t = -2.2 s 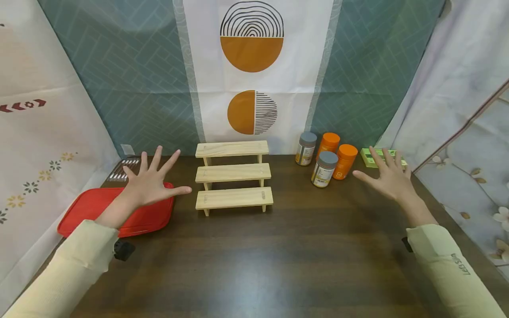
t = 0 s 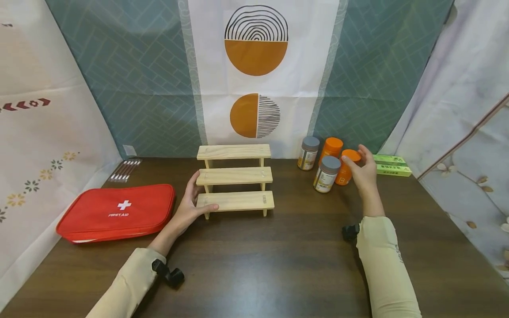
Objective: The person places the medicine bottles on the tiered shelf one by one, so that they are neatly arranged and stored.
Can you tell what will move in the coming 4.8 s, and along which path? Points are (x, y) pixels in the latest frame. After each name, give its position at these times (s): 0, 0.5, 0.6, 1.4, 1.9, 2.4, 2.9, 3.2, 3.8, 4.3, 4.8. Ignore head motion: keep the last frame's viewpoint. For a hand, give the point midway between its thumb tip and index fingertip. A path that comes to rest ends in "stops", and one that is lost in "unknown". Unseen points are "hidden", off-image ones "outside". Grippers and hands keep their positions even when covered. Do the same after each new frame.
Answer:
orange medicine bottle: (348, 167) (348, 167) (348, 167) (349, 167) (350, 164) (357, 157) (365, 151) (363, 147) (349, 144) (335, 143) (314, 136)
right hand: (352, 150) (351, 152) (350, 153) (351, 154) (352, 150) (362, 142) (370, 137) (369, 132) (353, 129) (340, 127) (320, 119)

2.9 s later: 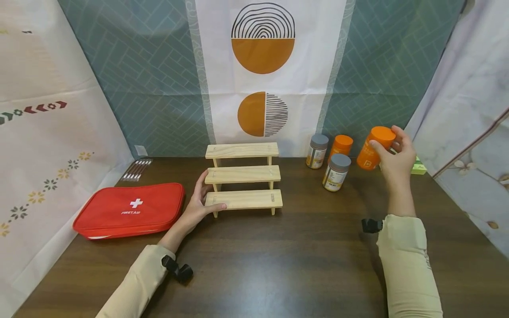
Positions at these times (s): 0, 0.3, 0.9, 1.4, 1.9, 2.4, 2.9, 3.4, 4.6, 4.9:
orange medicine bottle: (375, 148) (373, 144) (358, 141) (344, 140) (322, 133) (281, 132) (248, 132) (230, 132) (224, 133) (224, 133)
right hand: (381, 133) (380, 128) (363, 126) (349, 124) (328, 116) (287, 116) (252, 117) (232, 118) (226, 122) (226, 122)

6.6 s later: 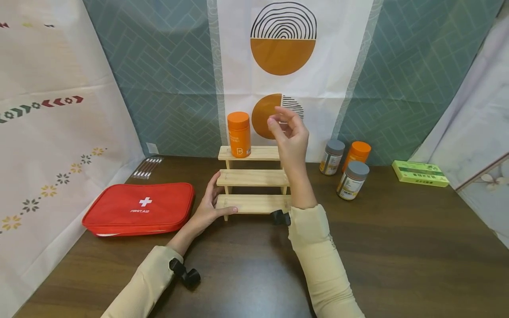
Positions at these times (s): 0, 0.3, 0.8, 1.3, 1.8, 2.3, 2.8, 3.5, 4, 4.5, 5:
right hand: (271, 114) (277, 118) (305, 131) (344, 139) (356, 148) (356, 160) (355, 166) (352, 172) (352, 170) (351, 169) (351, 164)

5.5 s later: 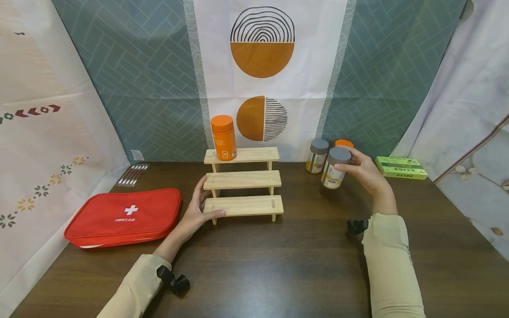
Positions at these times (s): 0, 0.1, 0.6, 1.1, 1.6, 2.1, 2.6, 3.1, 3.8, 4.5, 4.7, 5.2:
gray-capped medicine bottle: (336, 168) (335, 168) (330, 164) (325, 158) (318, 155) (312, 150) (293, 146) (278, 139) (260, 137) (261, 136) (257, 137) (256, 137)
right hand: (334, 156) (334, 155) (328, 149) (323, 142) (317, 138) (312, 134) (294, 130) (280, 122) (259, 122) (260, 121) (257, 124) (256, 126)

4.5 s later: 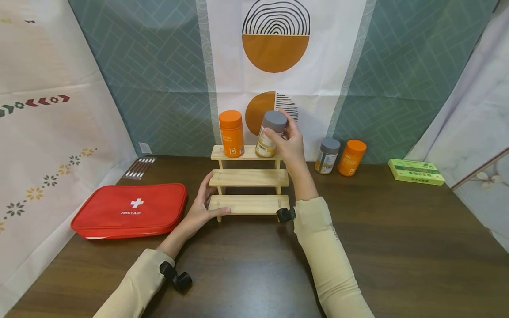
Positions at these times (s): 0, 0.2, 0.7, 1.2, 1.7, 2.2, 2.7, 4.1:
right hand: (271, 119) (267, 121) (265, 123) (267, 123) (276, 119) (283, 119) (296, 118) (364, 132)

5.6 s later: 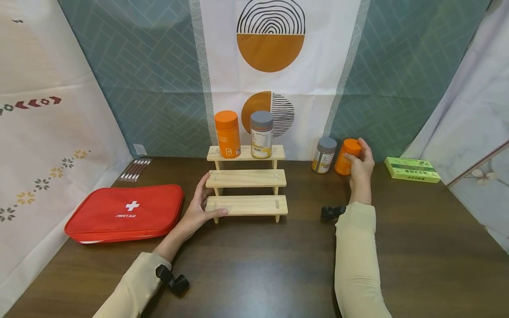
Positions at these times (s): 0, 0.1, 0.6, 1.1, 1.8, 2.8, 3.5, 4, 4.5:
orange medicine bottle: (348, 156) (348, 156) (347, 157) (347, 157) (350, 154) (364, 135) (355, 126) (352, 119) (349, 115)
right hand: (352, 145) (353, 146) (353, 145) (352, 146) (357, 144) (372, 126) (365, 118) (365, 111) (362, 107)

